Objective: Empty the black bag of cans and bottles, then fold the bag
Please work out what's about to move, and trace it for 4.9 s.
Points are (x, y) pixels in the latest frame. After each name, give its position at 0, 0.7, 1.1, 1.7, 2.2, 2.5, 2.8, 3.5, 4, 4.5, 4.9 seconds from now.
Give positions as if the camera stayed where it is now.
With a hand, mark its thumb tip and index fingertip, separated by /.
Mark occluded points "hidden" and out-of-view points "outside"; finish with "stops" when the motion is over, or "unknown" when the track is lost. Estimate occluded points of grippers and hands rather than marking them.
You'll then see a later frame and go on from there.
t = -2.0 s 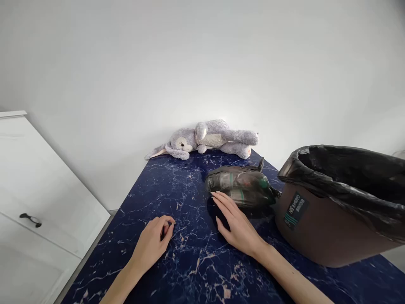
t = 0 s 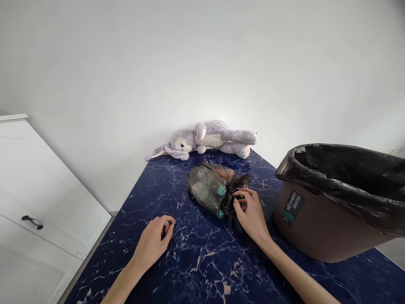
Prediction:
black plastic bag: (215, 189) (203, 194) (204, 194) (202, 197) (204, 197) (204, 198) (204, 198) (203, 200) (204, 204) (200, 209) (201, 209)
left hand: (175, 224)/(175, 225) (173, 224)/(175, 223) (199, 237)/(204, 224) (200, 224)/(202, 218) (199, 223)/(198, 222) (194, 219)/(193, 219) (199, 225)/(197, 226) (205, 227)/(202, 224) (205, 229)/(203, 247) (199, 225)/(202, 225) (192, 228)/(203, 223)
right hand: (235, 198)/(233, 196) (224, 210)/(220, 214) (226, 203)/(219, 195) (216, 213)/(215, 213) (222, 205)/(225, 210) (233, 197)/(234, 201) (226, 206)/(228, 201) (225, 207)/(223, 206) (235, 196)/(235, 195) (222, 211)/(221, 212) (221, 219)/(221, 220)

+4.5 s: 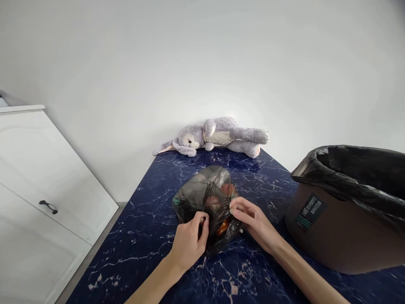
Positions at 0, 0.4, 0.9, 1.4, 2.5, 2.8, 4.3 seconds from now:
orange soda can: hidden hidden hidden (193, 217) (131, 205) (132, 212) (132, 212)
left hand: (206, 221)/(209, 221) (199, 223)/(211, 219) (197, 228)/(206, 219) (190, 219)/(196, 200) (141, 205)/(122, 199) (176, 234)/(177, 244) (215, 223)/(220, 208)
right hand: (232, 209)/(230, 210) (231, 216)/(231, 217) (239, 214)/(236, 211) (248, 207)/(243, 204) (248, 206)/(243, 200) (248, 207)/(243, 202) (253, 210)/(246, 203)

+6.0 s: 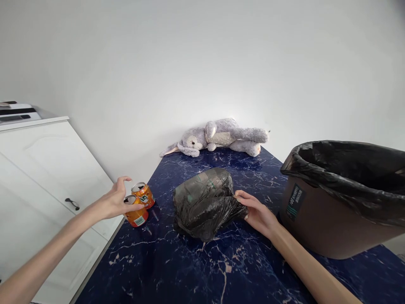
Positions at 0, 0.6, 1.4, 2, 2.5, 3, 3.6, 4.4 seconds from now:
clear plastic bottle with teal cap: hidden hidden hidden (185, 215) hidden hidden (113, 225) (113, 223)

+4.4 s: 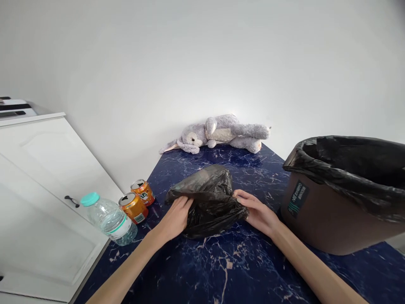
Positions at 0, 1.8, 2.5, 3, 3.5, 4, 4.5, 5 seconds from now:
black plastic bag: (208, 201) (206, 228) (207, 243) (211, 251) (210, 255) (211, 255) (221, 258) (221, 260)
right hand: (239, 201)/(235, 196) (241, 195)/(239, 191) (237, 246)/(230, 241) (217, 206)/(214, 194) (215, 225)/(213, 219) (237, 249)/(232, 219) (270, 286)/(258, 248) (283, 301)/(269, 259)

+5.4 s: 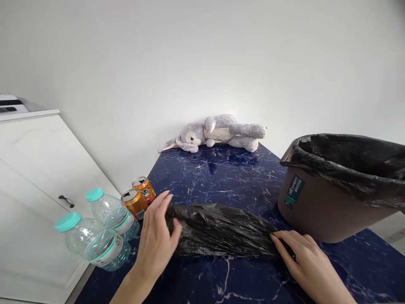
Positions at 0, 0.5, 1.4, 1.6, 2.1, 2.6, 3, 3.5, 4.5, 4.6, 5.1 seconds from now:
black plastic bag: (220, 231) (214, 228) (210, 217) (211, 216) (220, 241) (247, 232) (241, 222) (234, 222) (225, 220) (224, 217) (230, 207)
left hand: (175, 220)/(175, 200) (233, 232)/(234, 206) (181, 196)/(183, 190) (176, 193)/(180, 189) (192, 211)/(199, 207) (210, 257)/(221, 217) (214, 230)/(212, 204) (207, 225)/(207, 203) (203, 217)/(199, 203) (200, 215)/(197, 202) (194, 211)/(192, 200)
right hand: (275, 242)/(271, 239) (245, 239)/(238, 216) (206, 234)/(201, 217) (188, 244)/(184, 236) (215, 282)/(214, 287) unknown

